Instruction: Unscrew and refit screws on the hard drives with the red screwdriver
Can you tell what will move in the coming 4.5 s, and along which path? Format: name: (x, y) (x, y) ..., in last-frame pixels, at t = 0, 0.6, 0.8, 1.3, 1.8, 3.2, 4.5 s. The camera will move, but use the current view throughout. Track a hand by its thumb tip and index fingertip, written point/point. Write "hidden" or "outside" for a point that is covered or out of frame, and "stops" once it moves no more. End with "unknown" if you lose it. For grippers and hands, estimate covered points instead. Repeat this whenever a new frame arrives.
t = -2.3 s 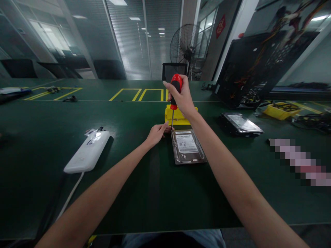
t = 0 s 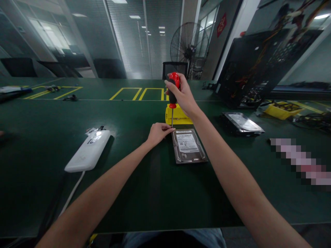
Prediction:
left hand: (175, 129)/(173, 130) (175, 129)/(173, 130) (175, 129)/(173, 130) (175, 129)/(173, 130) (171, 125)/(174, 127) (174, 130)/(176, 129) (176, 137)/(175, 125)
right hand: (167, 81)/(167, 76) (165, 83)/(164, 74) (164, 83)/(165, 75) (167, 82)/(169, 75) (175, 78)/(172, 76) (171, 81)/(173, 72) (178, 76)/(172, 71)

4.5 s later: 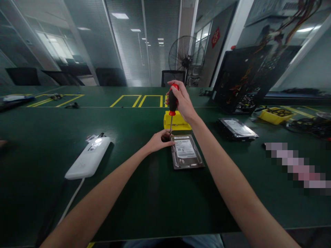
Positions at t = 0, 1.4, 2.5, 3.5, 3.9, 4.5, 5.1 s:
left hand: (174, 143)/(174, 131) (172, 135)/(171, 130) (172, 135)/(171, 132) (167, 127)/(172, 134) stops
right hand: (174, 87)/(169, 82) (167, 87)/(168, 86) (169, 90)/(172, 85) (167, 91)/(171, 87) (169, 91)/(176, 86) (172, 86)/(170, 87) (181, 82)/(170, 86)

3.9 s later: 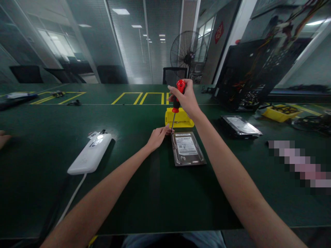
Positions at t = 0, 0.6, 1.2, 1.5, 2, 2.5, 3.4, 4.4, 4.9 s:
left hand: (169, 125)/(174, 131) (169, 125)/(174, 131) (169, 126)/(174, 131) (171, 129)/(174, 131) (170, 129)/(174, 130) (171, 130)/(174, 130) (171, 133)/(174, 129) stops
right hand: (170, 86)/(178, 81) (173, 80)/(171, 83) (183, 76)/(171, 82) (181, 76)/(174, 84) (176, 79)/(175, 82) (180, 75)/(174, 79) (172, 80)/(171, 81) (168, 86)/(172, 80) (171, 82)/(172, 81)

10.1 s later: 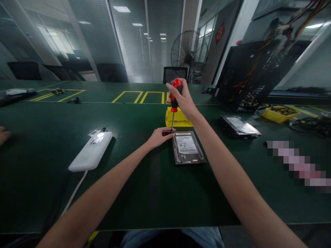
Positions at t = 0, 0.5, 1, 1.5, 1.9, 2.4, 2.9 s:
red and black screwdriver: (175, 104) (175, 103) (175, 104) (176, 101) (203, 99) (221, 134) (214, 137)
left hand: (174, 134)/(176, 131) (175, 135)/(176, 129) (175, 135)/(176, 129) (175, 135)/(176, 129) (170, 134)/(173, 130) (168, 136)/(169, 135) (169, 135)/(169, 135)
right hand: (171, 84)/(171, 80) (175, 81)/(170, 83) (173, 81)/(172, 84) (174, 83)/(175, 81) (207, 79)/(207, 83) (217, 120)/(216, 121) (211, 124)/(210, 126)

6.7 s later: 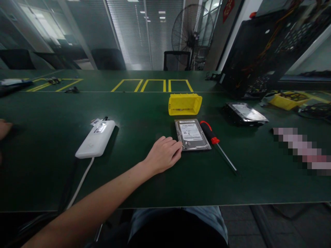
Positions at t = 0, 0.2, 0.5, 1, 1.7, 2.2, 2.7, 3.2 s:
red and black screwdriver: (212, 137) (212, 137) (212, 137) (215, 94) (203, 109) (202, 109) stops
left hand: (181, 150)/(179, 152) (181, 150)/(179, 151) (182, 152)/(179, 152) (184, 151)/(178, 144) (185, 154)/(178, 145) (185, 153)/(179, 145) stops

